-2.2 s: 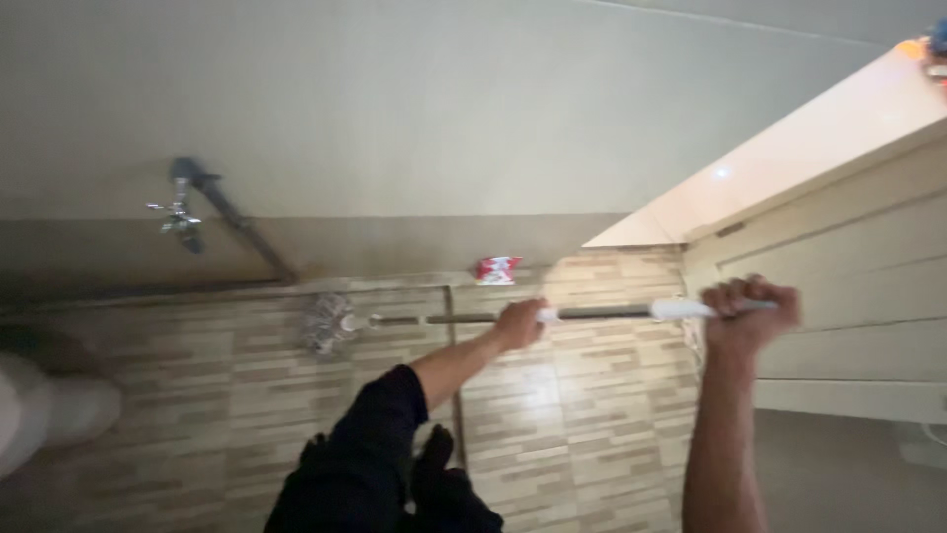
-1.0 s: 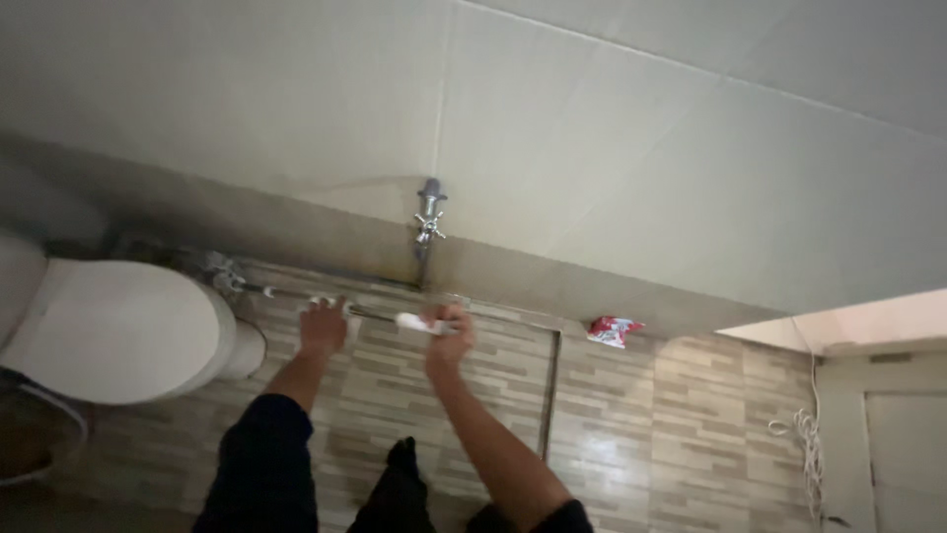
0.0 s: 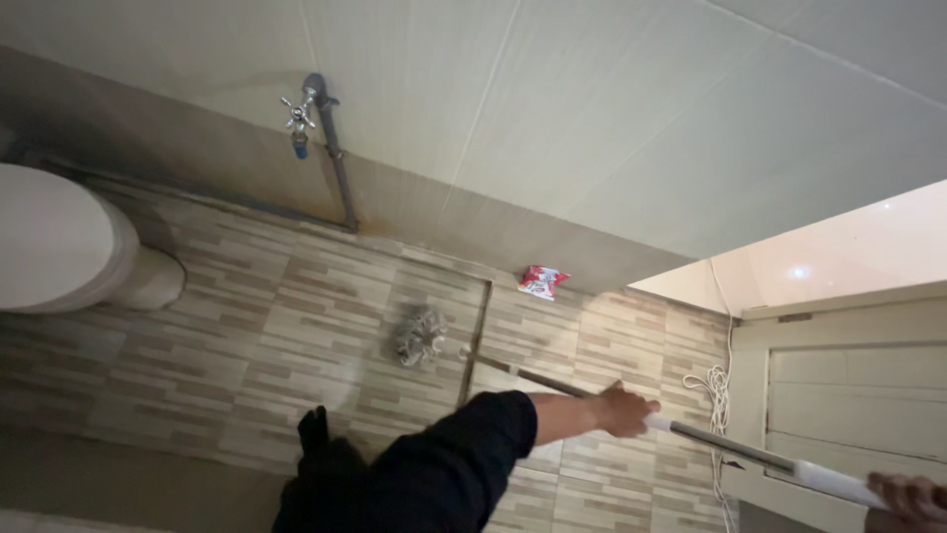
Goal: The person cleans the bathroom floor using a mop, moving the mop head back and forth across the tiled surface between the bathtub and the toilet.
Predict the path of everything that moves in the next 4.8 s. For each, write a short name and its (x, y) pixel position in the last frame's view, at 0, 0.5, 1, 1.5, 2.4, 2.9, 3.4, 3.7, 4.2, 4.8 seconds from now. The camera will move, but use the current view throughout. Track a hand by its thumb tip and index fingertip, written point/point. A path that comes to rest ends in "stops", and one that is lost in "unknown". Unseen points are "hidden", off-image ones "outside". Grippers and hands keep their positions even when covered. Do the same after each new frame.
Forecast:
string mop with metal and white handle: (607, 403) (387, 350) (205, 314) (408, 346) (489, 410) (127, 365) (40, 350) (232, 342) (549, 405) (509, 364)
left hand: (639, 425)/(650, 406) (437, 363)/(447, 344) (190, 342)/(172, 303) (453, 358)/(457, 331) (525, 431)/(534, 405) (199, 372)/(204, 348) (131, 345)/(123, 329) (305, 346)/(306, 320) (599, 431)/(611, 416) (543, 387)/(562, 373)
right hand: (928, 479)/(899, 475) (634, 371)/(601, 374) (422, 290)/(378, 302) (700, 343)/(659, 344) (755, 460)/(747, 466) (315, 361)/(313, 376) (204, 342)/(226, 346) (414, 336)/(438, 343) (849, 486)/(837, 508) (767, 409)/(755, 433)

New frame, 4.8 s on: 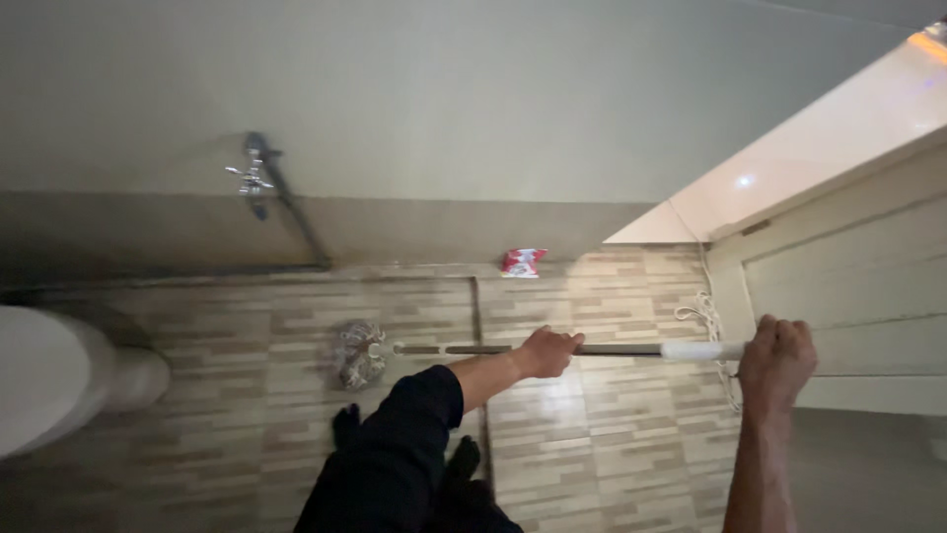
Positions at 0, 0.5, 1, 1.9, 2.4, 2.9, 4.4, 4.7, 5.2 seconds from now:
string mop with metal and white handle: (525, 349) (231, 304) (147, 287) (606, 288) (469, 293) (157, 289) (606, 286) (437, 284) (121, 284)
left hand: (561, 361)/(574, 342) (292, 322)/(303, 293) (218, 291)/(212, 277) (656, 298)/(660, 285) (519, 301)/(527, 290) (219, 289)/(211, 274) (649, 293)/(665, 274) (476, 291)/(484, 274) (175, 317)/(158, 292)
right hand: (766, 321)/(761, 345) (410, 300)/(412, 283) (303, 259)/(330, 277) (831, 260)/(841, 266) (661, 274)/(668, 286) (330, 290)/(319, 260) (821, 272)/(826, 288) (628, 252)/(629, 271) (237, 261)/(271, 271)

